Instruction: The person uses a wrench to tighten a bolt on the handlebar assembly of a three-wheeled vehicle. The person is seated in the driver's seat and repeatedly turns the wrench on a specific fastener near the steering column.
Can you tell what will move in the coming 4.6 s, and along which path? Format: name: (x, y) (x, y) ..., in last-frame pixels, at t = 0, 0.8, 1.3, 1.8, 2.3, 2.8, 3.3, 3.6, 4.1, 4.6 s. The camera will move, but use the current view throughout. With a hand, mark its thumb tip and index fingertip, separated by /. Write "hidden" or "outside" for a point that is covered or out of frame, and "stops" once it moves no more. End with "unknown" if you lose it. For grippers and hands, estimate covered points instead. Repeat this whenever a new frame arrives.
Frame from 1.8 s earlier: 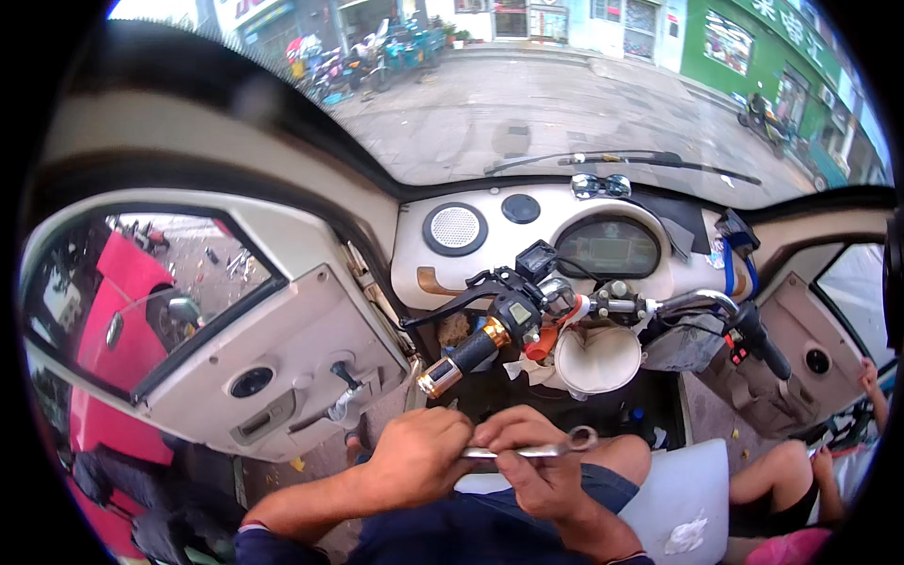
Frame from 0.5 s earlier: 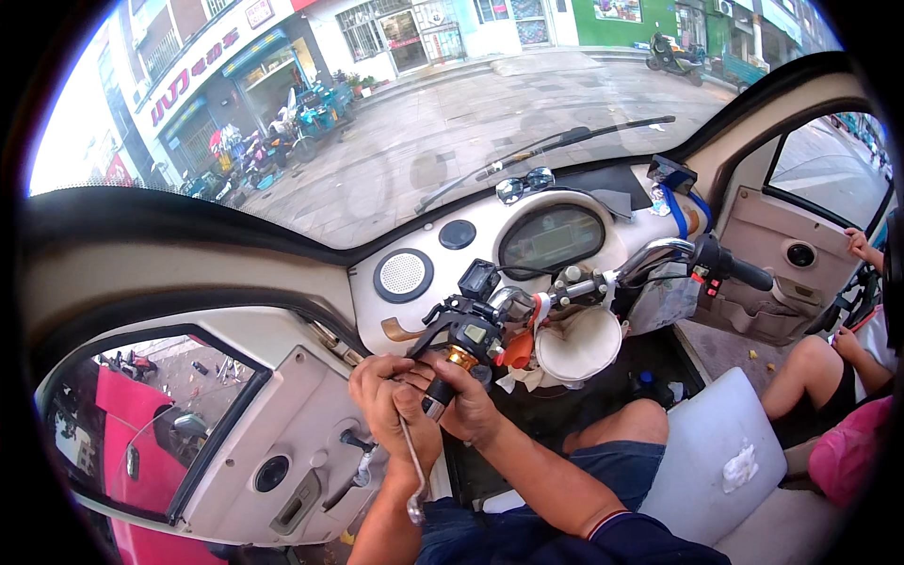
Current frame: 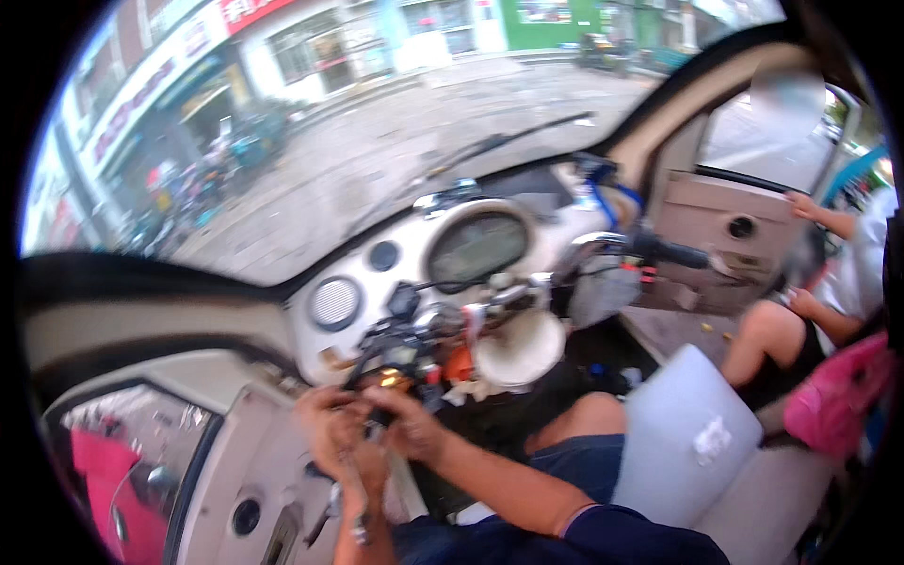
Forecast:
silver ring wrench: (353, 480) (342, 456) (338, 452) (349, 461) (360, 470) (353, 460) (388, 452) (387, 440) (388, 436) (379, 464)
left hand: (345, 408)/(355, 412) (329, 406)/(332, 393) (331, 405)/(332, 391) (317, 408)/(325, 400) (341, 410)/(353, 417) (342, 401)/(350, 407) (359, 399)/(355, 400) (354, 391)/(352, 399) (355, 389)/(355, 399) (351, 398)/(353, 403)
right hand: (370, 394)/(353, 395) (363, 385)/(347, 373) (360, 383)/(348, 373) (346, 402)/(331, 397) (367, 395)/(347, 387) (365, 399)/(350, 384) (384, 382)/(367, 382) (388, 380)/(365, 378) (389, 371)/(364, 378) (371, 387)/(359, 372)

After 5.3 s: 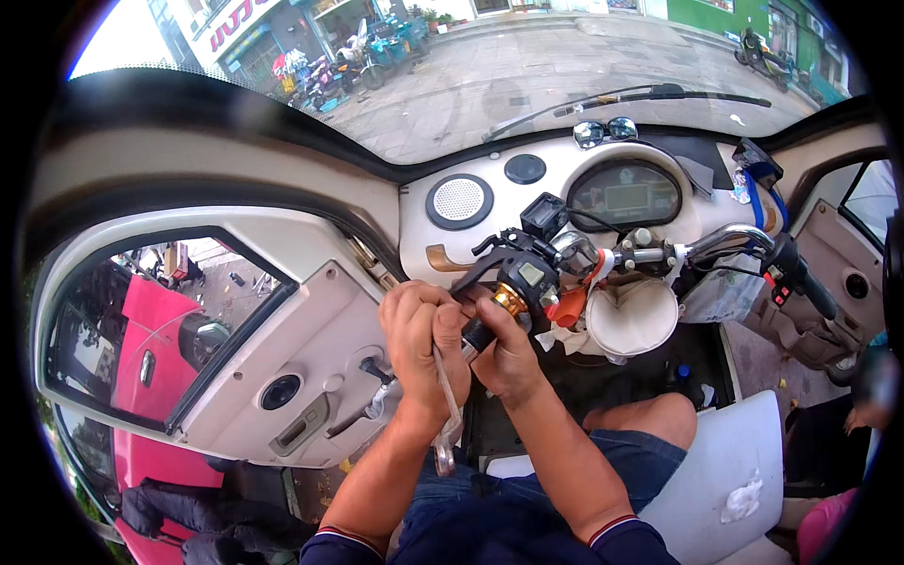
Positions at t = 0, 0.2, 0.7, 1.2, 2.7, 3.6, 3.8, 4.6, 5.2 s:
silver ring wrench: (445, 386) (443, 384) (442, 381) (447, 383) (449, 376) (478, 362) stops
black brake lever: (472, 275) (481, 287) (469, 274) (483, 281) (481, 284) (490, 275) (471, 274) (486, 276) (484, 274)
left hand: (453, 303)/(453, 316) (448, 304)/(451, 316) (452, 302)/(455, 315) (451, 304)/(454, 315) (456, 303)/(455, 316) (469, 299)/(464, 309) stops
right hand: (478, 302)/(471, 286) (480, 302)/(477, 286) (477, 297)/(470, 287) (479, 301)/(475, 287) (478, 301)/(475, 285) (498, 296)/(480, 285) (501, 298)/(472, 289) stops

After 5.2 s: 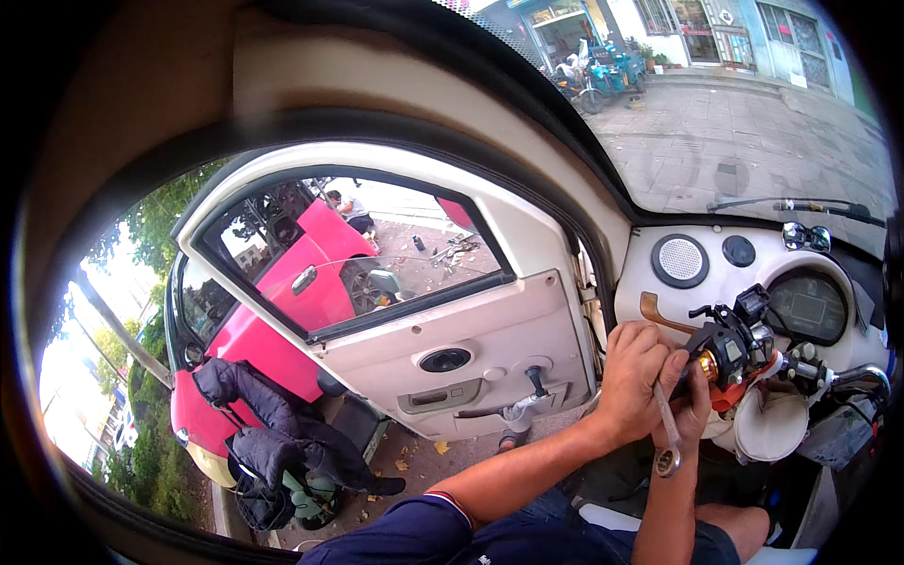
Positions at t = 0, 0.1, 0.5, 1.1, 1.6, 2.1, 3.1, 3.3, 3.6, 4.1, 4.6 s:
silver ring wrench: (665, 410) (674, 412) (638, 420) (636, 414) stops
right hand: (701, 368)/(680, 345) (698, 371)/(683, 347) (681, 366)/(677, 348) (681, 361)/(680, 340) (679, 361)/(681, 348) (680, 361)/(676, 344) (683, 362)/(676, 342) (682, 364)/(675, 344) (705, 390)/(690, 356) (688, 362)/(677, 336) (677, 360)/(675, 342)

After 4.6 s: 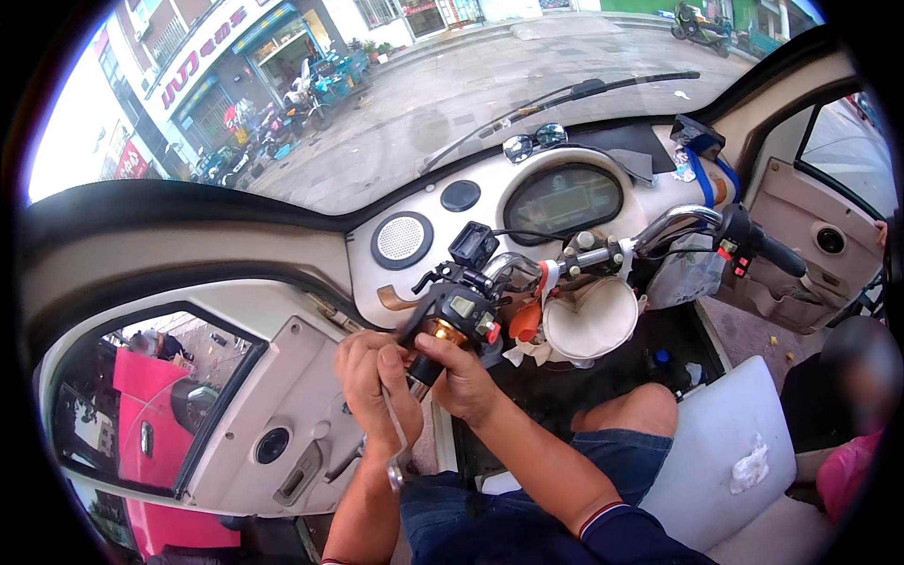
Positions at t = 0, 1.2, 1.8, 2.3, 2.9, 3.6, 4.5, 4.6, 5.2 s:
silver ring wrench: (394, 417) (398, 413) (395, 416) (381, 301) (379, 264) (398, 207) (411, 200) (420, 193) (410, 203)
black brake lever: (412, 322) (426, 318) (411, 313) (420, 336) (423, 341) (403, 359) stops
left hand: (390, 346)/(400, 359) (394, 347)/(403, 360) (389, 346)/(399, 358) (385, 320)/(378, 355) (371, 286)/(385, 297) (419, 212)/(427, 216) (437, 217)/(446, 215) (442, 213)/(450, 211) (431, 219)/(439, 211)
right hand: (420, 338)/(410, 323) (424, 339)/(415, 326) (419, 338)/(410, 326) (422, 343)/(417, 335) (424, 356)/(415, 339) (394, 381)/(392, 362) (392, 382)/(387, 363) (391, 384)/(387, 366) (401, 373)/(397, 359)

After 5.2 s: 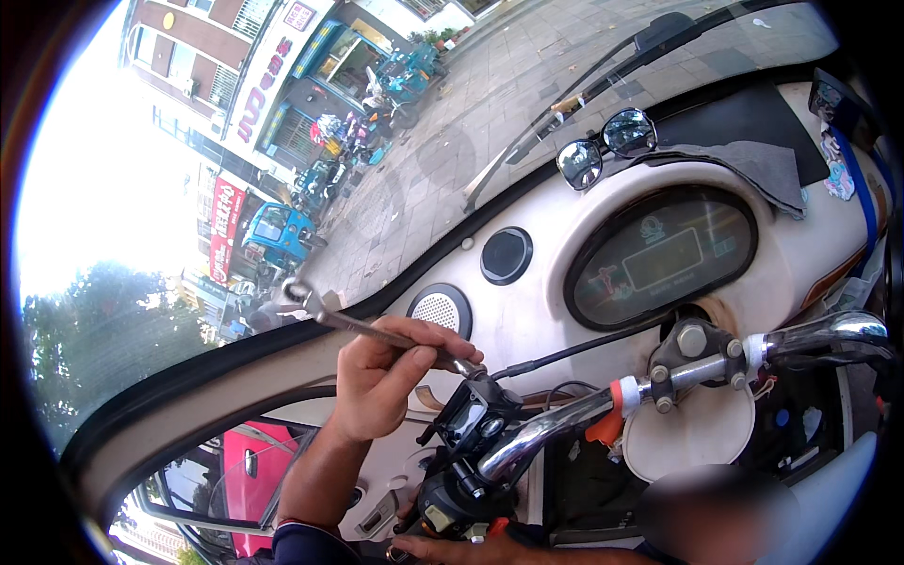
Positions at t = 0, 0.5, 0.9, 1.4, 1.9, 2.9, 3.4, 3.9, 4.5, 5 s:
silver ring wrench: (388, 338) (383, 393) (378, 381) (375, 377) (383, 343) (386, 339) (380, 387) (379, 387) (383, 345) (382, 318)
left hand: (426, 352)/(437, 338) (416, 390)/(416, 378) (418, 368)/(425, 354) (416, 331)/(428, 338) (434, 303)/(439, 320) (426, 306)/(441, 305) (403, 381)/(429, 349) (415, 375)/(447, 358) (438, 340)/(450, 351) (435, 321)/(446, 337)
right hand: (402, 530)/(405, 507) (393, 537)/(395, 520) (398, 539)/(400, 526) (407, 547)/(394, 535) (397, 540)/(403, 536) (397, 536)/(399, 535) (398, 535)/(401, 534) stops

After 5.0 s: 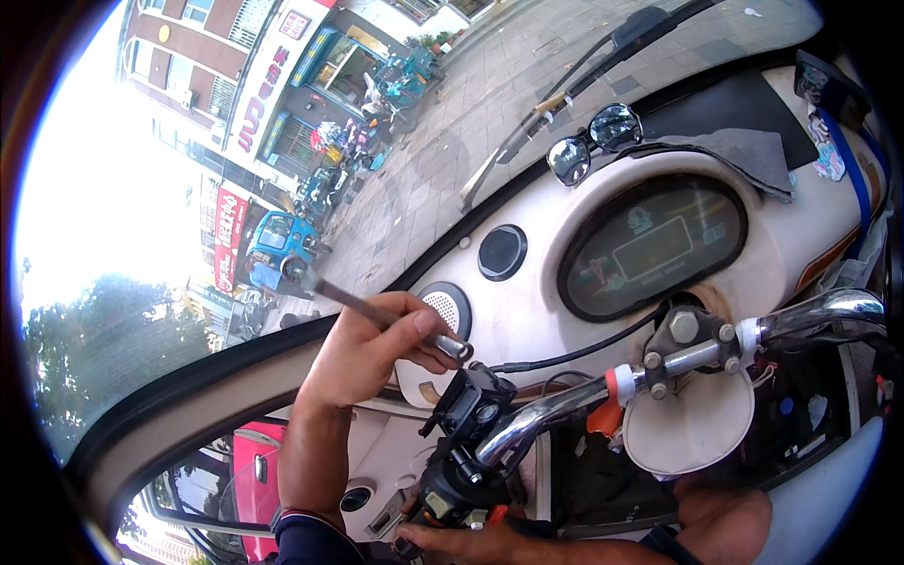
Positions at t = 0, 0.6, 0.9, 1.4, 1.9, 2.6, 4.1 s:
silver ring wrench: (381, 315) (377, 355) (399, 316) (383, 335) (385, 389) (384, 343) (387, 389)
left hand: (431, 317)/(443, 332) (428, 351)/(447, 349) (450, 325)/(454, 340) (432, 337)/(443, 339) (420, 380)/(439, 366) (434, 345)/(448, 346) (425, 378)/(444, 367)
right hand: (400, 529)/(409, 523) (401, 531)/(409, 528) (402, 531)/(409, 528) (401, 532)/(407, 529) (405, 535)/(407, 510) (401, 532)/(407, 527) (425, 524)/(408, 510)

